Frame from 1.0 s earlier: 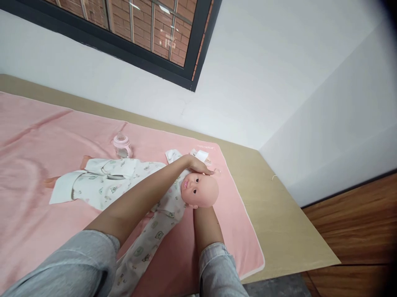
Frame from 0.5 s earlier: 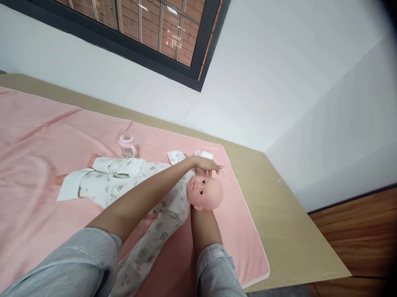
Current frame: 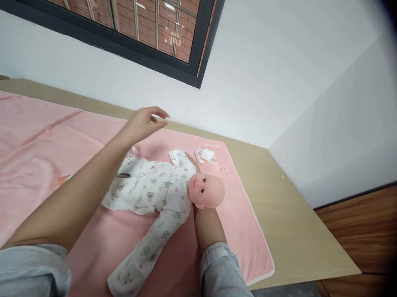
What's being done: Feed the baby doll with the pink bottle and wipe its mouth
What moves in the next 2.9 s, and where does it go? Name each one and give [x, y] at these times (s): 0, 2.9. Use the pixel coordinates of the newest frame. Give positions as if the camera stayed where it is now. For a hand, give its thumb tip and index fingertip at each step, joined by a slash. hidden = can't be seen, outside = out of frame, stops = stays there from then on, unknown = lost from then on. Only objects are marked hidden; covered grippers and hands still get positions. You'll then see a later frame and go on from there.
pink baby bottle: [132, 152] [177, 173]
left hand: [169, 123]/[168, 120] [171, 176]/[186, 170]
right hand: [197, 208]/[199, 201] [199, 205]/[195, 211]

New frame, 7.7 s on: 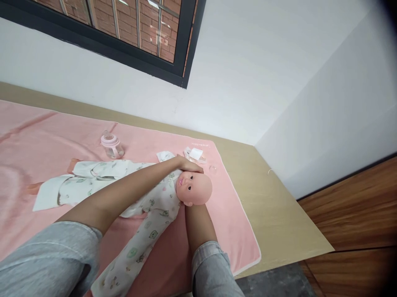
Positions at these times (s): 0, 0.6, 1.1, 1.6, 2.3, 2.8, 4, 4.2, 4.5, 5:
baby doll in white printed pajamas: [146, 190] hidden hidden [138, 183] stops
white wipe: [196, 153] [196, 153] [196, 153] [201, 155] [187, 178] [176, 169] [185, 189] [185, 188] [186, 183] [188, 182]

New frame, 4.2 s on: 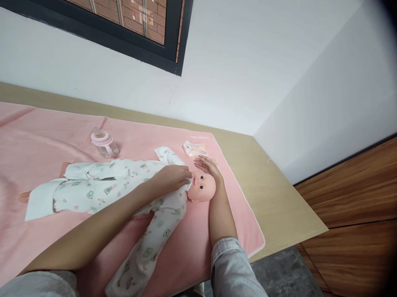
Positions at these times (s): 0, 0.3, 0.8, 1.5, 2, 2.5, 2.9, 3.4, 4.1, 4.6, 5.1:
white wipe: [188, 184] [189, 179] [191, 177] [193, 181] [191, 178] [189, 183] [189, 182] [189, 177] [191, 174] [193, 179] [190, 170]
left hand: [184, 179]/[182, 185] [184, 177]/[185, 182] [186, 174]/[190, 178] [189, 176]/[196, 181] [186, 172]/[194, 177] [185, 182]/[190, 185] [185, 180]/[189, 182] [186, 176]/[190, 178] [183, 172]/[193, 176] [185, 174]/[195, 178] [181, 170]/[191, 172]

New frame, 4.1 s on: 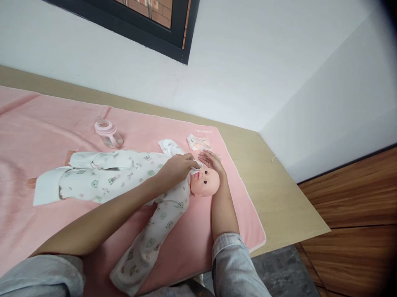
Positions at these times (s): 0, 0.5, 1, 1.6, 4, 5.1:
pink baby bottle: [109, 134] [109, 134] [109, 134] [109, 134] [108, 134] [193, 144]
white wipe: [195, 168] [196, 173] [194, 164] [178, 150] [201, 142] hidden
left hand: [187, 166]/[197, 170] [189, 168]/[199, 172] [186, 163]/[195, 166] [172, 148]/[178, 150] [113, 136]/[107, 124] [177, 160]/[189, 138]
right hand: [205, 153]/[204, 151] [206, 153]/[204, 151] [207, 152]/[205, 150] [184, 156]/[179, 159] [214, 159]/[224, 152] [197, 149]/[211, 121]

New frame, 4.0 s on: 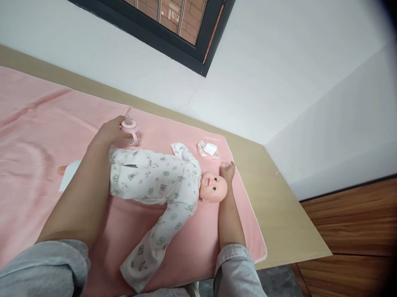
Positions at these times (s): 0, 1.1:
pink baby bottle: [130, 132] [210, 151]
left hand: [134, 135]/[130, 123] [195, 164]/[207, 145]
right hand: [221, 167]/[231, 161] [218, 157]/[231, 133]

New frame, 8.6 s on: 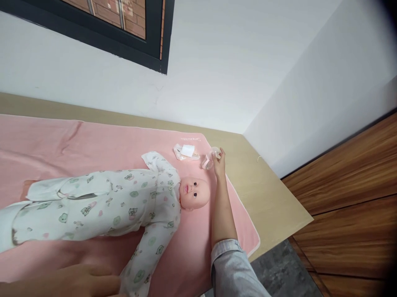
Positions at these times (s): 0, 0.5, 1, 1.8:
pink baby bottle: [212, 158] [211, 159] [210, 151] [166, 164]
right hand: [213, 153]/[220, 149] [211, 155]/[216, 151] [212, 148]/[217, 144] [166, 170]/[170, 149]

